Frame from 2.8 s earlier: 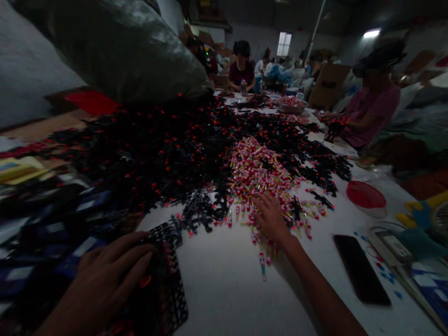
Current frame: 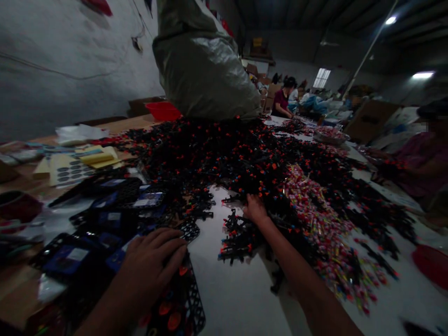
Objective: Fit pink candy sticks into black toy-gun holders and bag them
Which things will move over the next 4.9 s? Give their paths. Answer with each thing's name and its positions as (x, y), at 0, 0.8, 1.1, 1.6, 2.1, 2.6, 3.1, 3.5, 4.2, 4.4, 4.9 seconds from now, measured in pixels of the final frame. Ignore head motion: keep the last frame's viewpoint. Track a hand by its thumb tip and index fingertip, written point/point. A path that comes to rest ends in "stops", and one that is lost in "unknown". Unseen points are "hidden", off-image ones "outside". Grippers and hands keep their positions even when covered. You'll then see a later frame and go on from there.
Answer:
heap of black toy guns: (249, 229) (269, 249) (261, 261) (254, 264) (254, 265) (252, 271) stops
left hand: (185, 251)/(189, 244) (224, 287)/(232, 253) (282, 291)/(266, 253) (273, 298)/(265, 267) (286, 327)/(278, 284) (289, 328)/(278, 284) (290, 334)/(276, 287) (289, 333)/(276, 288) outside/(287, 320) (281, 331)/(286, 312) (283, 318)/(276, 307)
right hand: (248, 206)/(246, 196) (276, 216)/(273, 204) (266, 231)/(270, 216) (334, 311)/(341, 284) (306, 303)/(303, 277) (344, 318)/(345, 299) (339, 306)/(336, 297) (329, 304)/(328, 298) outside outside outside

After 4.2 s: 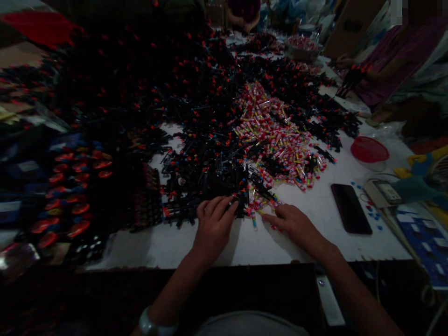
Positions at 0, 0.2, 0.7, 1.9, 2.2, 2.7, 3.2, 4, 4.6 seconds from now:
handful of pink candy sticks: (274, 222) (271, 221) (345, 246) (267, 235) (266, 236) (259, 248) (329, 216) (283, 221) (269, 230)
black toy gun with orange tip: hidden hidden (227, 198) (231, 224) (229, 224) (234, 228) (307, 198) stops
left hand: (231, 214)/(237, 204) (234, 212)/(238, 202) (231, 202)/(226, 199) (244, 224)/(242, 223) (244, 224)/(241, 223) (246, 224)/(243, 225) (256, 217)/(254, 211) (245, 210)/(246, 204) (247, 216)/(247, 215)
right hand: (276, 221)/(263, 217) (273, 216)/(265, 214) (330, 232)/(330, 225) (257, 238)/(258, 236) (255, 237)/(257, 235) (252, 244)/(251, 240) (315, 209)/(318, 203) (271, 220)/(270, 214) (258, 229)/(256, 227)

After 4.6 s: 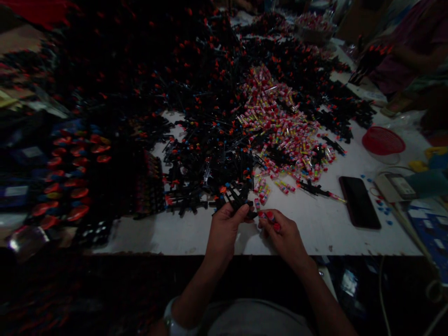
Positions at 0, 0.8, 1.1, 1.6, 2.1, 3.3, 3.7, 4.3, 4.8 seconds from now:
handful of pink candy sticks: (272, 220) (270, 221) (260, 230) (266, 224) (276, 227) (282, 196) (273, 216) (273, 219) (333, 205)
black toy gun with orange tip: (238, 203) (238, 205) (236, 206) (240, 204) (249, 207) (309, 189) (309, 189) (309, 189) hidden
black toy gun with orange tip: hidden hidden hidden hidden hidden (238, 183) (241, 195) (240, 201) (317, 180)
left hand: (250, 206)/(249, 205) (248, 209)/(249, 206) (244, 209)/(244, 208) (253, 206)/(252, 205) (261, 208)/(261, 207) (244, 188)/(244, 187) (252, 204)/(249, 198) (252, 209)/(245, 199) (244, 196)/(244, 189)
right hand: (261, 220)/(258, 217) (259, 221)/(257, 222) (254, 228)/(248, 222) (257, 222)/(259, 218) (267, 223)/(268, 220) (272, 195)/(271, 194) (264, 214)/(261, 212) (260, 216)/(260, 222) (319, 197)/(321, 189)

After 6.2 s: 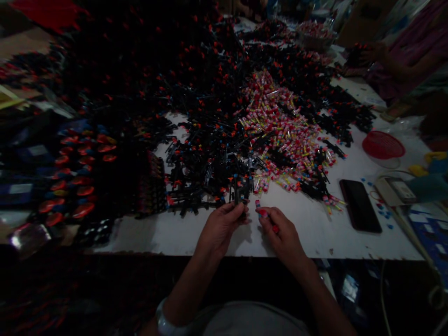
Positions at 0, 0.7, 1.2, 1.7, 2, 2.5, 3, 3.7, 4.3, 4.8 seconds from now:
handful of pink candy sticks: (270, 222) (267, 224) (269, 226) (328, 219) (304, 217) (269, 215) (264, 222) (270, 222) (267, 222) (264, 225)
black toy gun with orange tip: (239, 200) (237, 208) (235, 208) (314, 187) (314, 187) hidden hidden hidden hidden hidden
black toy gun with orange tip: hidden hidden hidden hidden (242, 194) (238, 198) (233, 203) stops
left hand: (246, 206)/(246, 206) (251, 213)/(249, 209) (247, 211)/(246, 209) (245, 195)/(241, 189) (245, 206)/(239, 197) (245, 203)/(243, 198) (248, 204)/(246, 200) (249, 206)/(249, 206) stops
right hand: (263, 218)/(258, 212) (257, 222)/(255, 225) (258, 223)/(250, 223) (310, 205)/(317, 194) (258, 207)/(259, 208) (258, 211)/(257, 206) (258, 220)/(253, 215) (262, 218)/(258, 213) (259, 218)/(256, 215) (256, 220)/(254, 217)

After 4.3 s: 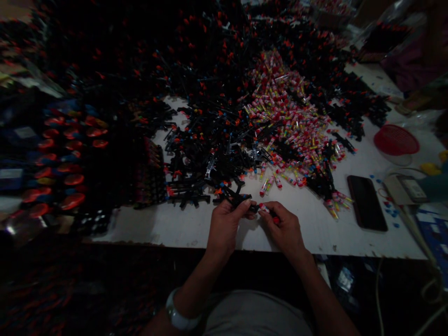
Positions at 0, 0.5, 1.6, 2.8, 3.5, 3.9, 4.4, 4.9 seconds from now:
handful of pink candy sticks: (272, 217) (268, 220) hidden (269, 209) (271, 212) (269, 213) (273, 226) (277, 224)
black toy gun with orange tip: (237, 199) (238, 198) (318, 181) hidden hidden hidden hidden hidden
left hand: (251, 200)/(251, 200) (251, 201)/(251, 202) (257, 163)/(249, 156) (250, 204)/(249, 203) (254, 208)/(253, 213) (253, 207)/(251, 214) (256, 207)/(252, 217) (261, 208)/(256, 217)
right hand: (263, 213)/(260, 209) (260, 215)/(258, 211) (272, 181)/(274, 182) (260, 204)/(259, 204) (265, 213)/(263, 209) (265, 216)/(260, 210) (264, 222)/(263, 213) (263, 221)/(267, 218)

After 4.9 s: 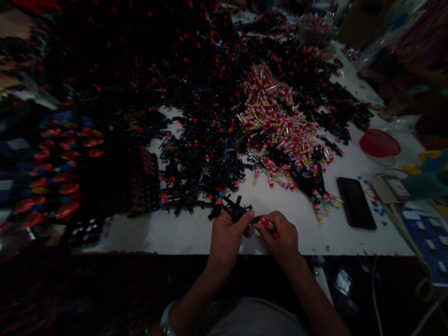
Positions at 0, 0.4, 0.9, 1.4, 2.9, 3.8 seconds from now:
handful of pink candy sticks: (270, 227) (306, 215) hidden hidden (279, 204) (273, 217)
black toy gun with orange tip: (235, 210) (279, 186) (303, 182) (303, 182) hidden hidden
black toy gun with orange tip: hidden hidden (261, 164) (255, 157) (235, 197) (231, 208)
left hand: (254, 211)/(249, 220) (261, 209)/(258, 203) (252, 205)/(255, 207) (244, 204)/(248, 204) (239, 202)/(233, 192) (245, 209)/(241, 203)
right hand: (257, 224)/(261, 221) (293, 211)/(293, 207) (268, 181)/(271, 177) (266, 169)/(267, 165) (268, 202)/(265, 198) (265, 216)/(259, 211)

